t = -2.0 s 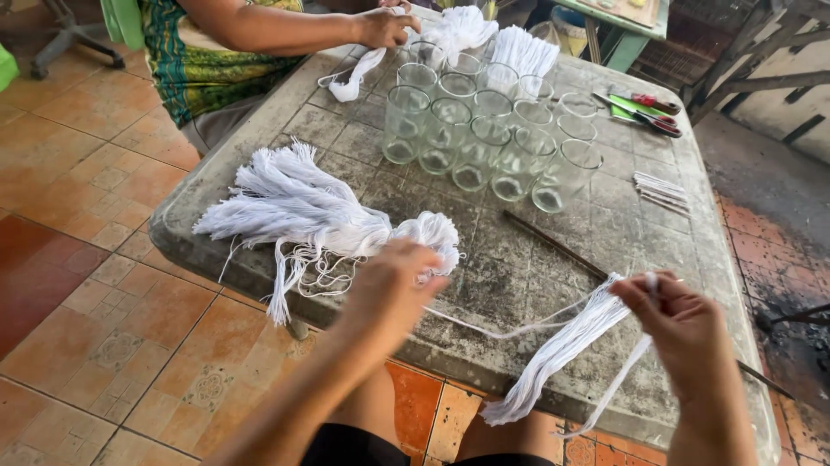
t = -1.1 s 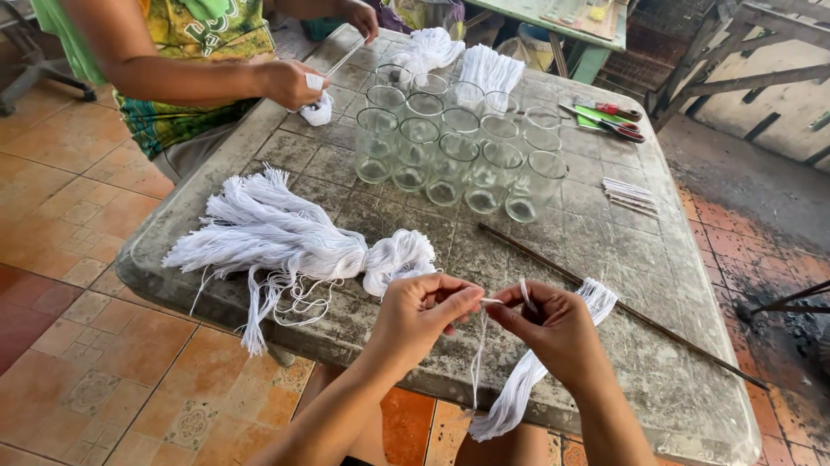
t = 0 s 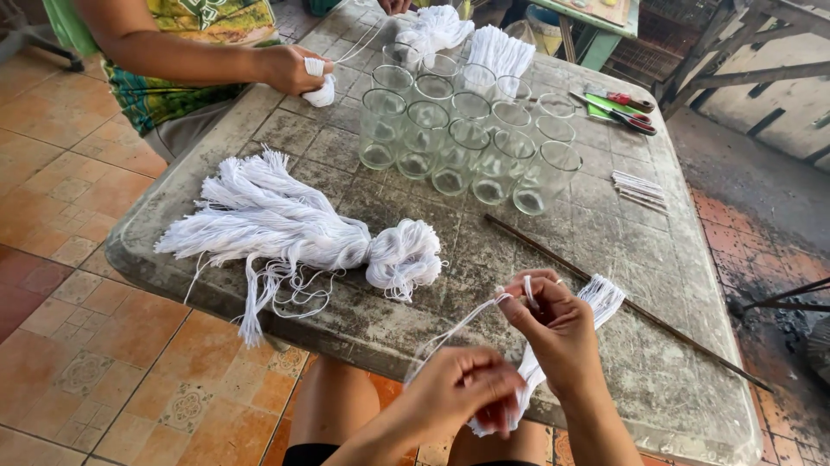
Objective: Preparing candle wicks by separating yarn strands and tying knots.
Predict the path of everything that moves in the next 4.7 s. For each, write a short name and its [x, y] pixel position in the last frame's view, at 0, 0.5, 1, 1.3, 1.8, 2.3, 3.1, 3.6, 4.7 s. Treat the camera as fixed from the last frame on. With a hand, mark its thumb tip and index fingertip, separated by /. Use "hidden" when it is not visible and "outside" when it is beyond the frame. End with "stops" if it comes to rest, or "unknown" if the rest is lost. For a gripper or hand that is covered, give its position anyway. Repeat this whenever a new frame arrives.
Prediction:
thin bunch of white yarn strands: [516, 298] [512, 305] [512, 309] [509, 307] [498, 314] [496, 318] [487, 330] [498, 334] [462, 330]
left hand: [522, 381]/[523, 394] [487, 301]/[482, 304] [480, 326]/[479, 318] [482, 315]/[481, 304] [477, 309]/[473, 313] [455, 308]/[468, 311] [456, 304]/[456, 316] [454, 306]/[452, 316] [465, 355]/[495, 324]
right hand: [502, 300]/[504, 298] [496, 320]/[494, 313] [497, 311]/[503, 316] [492, 310]/[493, 322] [494, 308]/[489, 321] [489, 315]/[501, 339] [488, 338]/[478, 333] [485, 336]/[480, 340] [465, 338]/[436, 338]

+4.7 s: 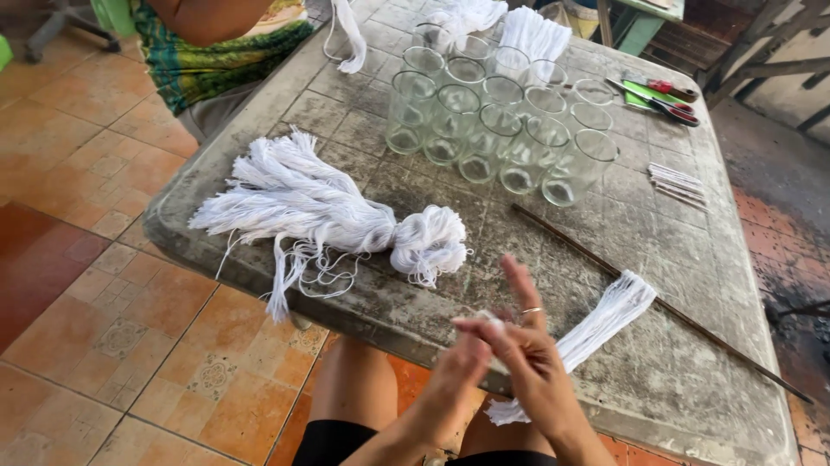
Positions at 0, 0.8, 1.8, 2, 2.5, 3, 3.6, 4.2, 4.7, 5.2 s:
thin bunch of white yarn strands: [485, 321] [487, 247] [706, 437] [622, 320] [684, 360] [671, 355] [667, 359] [654, 363] [650, 377] [698, 361]
left hand: [487, 346]/[518, 317] [447, 265]/[449, 231] [447, 283]/[458, 243] [590, 363]/[593, 287] [386, 295]/[386, 277] [418, 320]/[407, 310] [394, 311]/[386, 309] [377, 318]/[366, 323] [349, 288]/[334, 291] [342, 284]/[333, 280]
right hand: [487, 330]/[457, 328] [467, 261]/[469, 246] [750, 395]/[781, 432] [595, 344]/[600, 321] [667, 299]/[681, 291] [657, 296]/[665, 290] [669, 299]/[682, 302] [638, 297]/[652, 302] [642, 322]/[657, 313] [699, 323]/[703, 300]

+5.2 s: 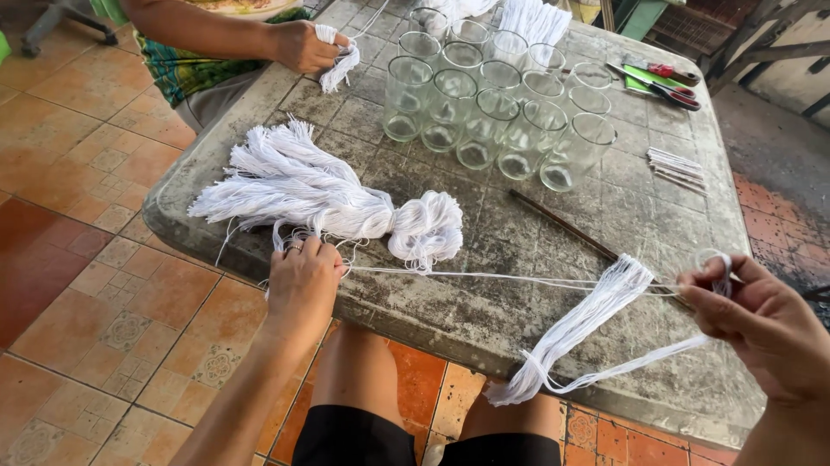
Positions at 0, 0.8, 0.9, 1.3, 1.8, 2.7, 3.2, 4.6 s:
thin bunch of white yarn strands: [694, 337] [578, 280] [571, 260] [554, 289] [524, 297] [509, 299] [505, 297] [496, 307]
left hand: [344, 269]/[335, 265] [568, 273]/[560, 268] [551, 266]/[541, 267] [525, 315]/[521, 307] [504, 298]/[514, 284] [488, 301]/[493, 296] [486, 304]/[484, 305] [468, 303]/[459, 290]
right hand: [696, 300]/[700, 278] [552, 294]/[541, 279] [552, 281]/[546, 276] [534, 315]/[530, 299] [514, 303]/[513, 307] [503, 309]/[502, 313] [505, 302]/[503, 310] [489, 313]/[481, 315]

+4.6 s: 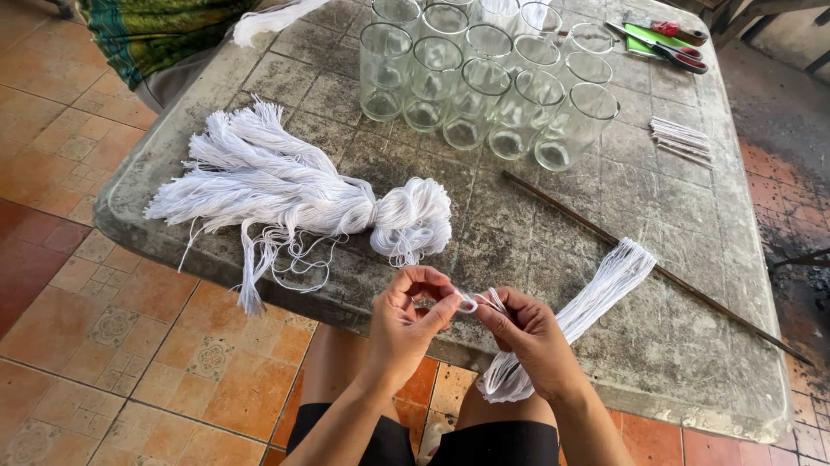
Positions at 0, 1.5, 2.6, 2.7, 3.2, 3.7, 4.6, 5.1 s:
thin bunch of white yarn strands: [486, 304] [494, 322] [484, 321] [490, 315] [493, 311] [500, 322] [519, 292] [523, 296]
left hand: [456, 301]/[447, 287] [481, 302]/[472, 289] [450, 289]/[443, 280] [456, 299]/[451, 288] [485, 268]/[483, 255] [482, 263]/[479, 250] [502, 298]/[496, 292] [483, 296]/[482, 300]
right hand: [479, 309]/[471, 311] [517, 293]/[483, 292] [477, 329]/[464, 320] [490, 318]/[483, 337] [485, 313]/[484, 304] [561, 270]/[554, 273] [510, 289]/[501, 287] [508, 299]/[504, 295]

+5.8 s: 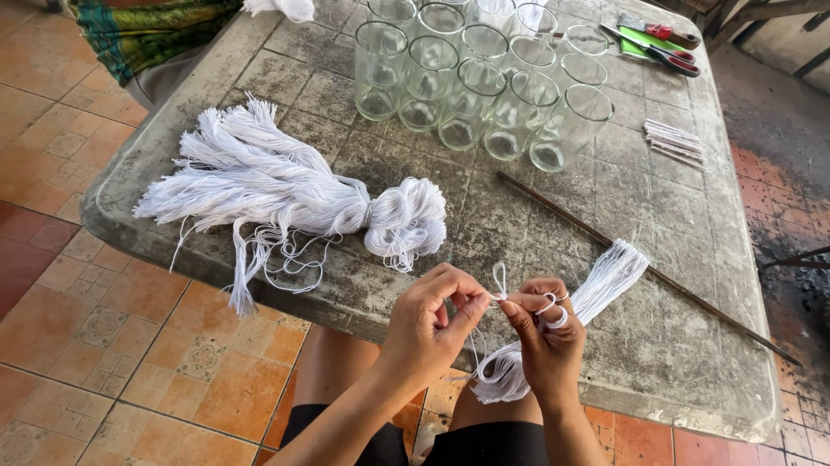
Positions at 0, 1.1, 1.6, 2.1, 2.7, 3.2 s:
thin bunch of white yarn strands: [519, 303] [505, 312] [518, 307] [478, 325] [496, 317] [468, 302]
left hand: [485, 298]/[484, 306] [483, 292]/[483, 300] [494, 307]/[481, 301] [467, 302]/[464, 298] [500, 338]/[497, 300] [386, 306]/[389, 336]
right hand: [506, 305]/[504, 301] [516, 297]/[491, 300] [496, 312]/[486, 297] [489, 310]/[492, 332] [515, 287]/[465, 278] [590, 263]/[566, 238]

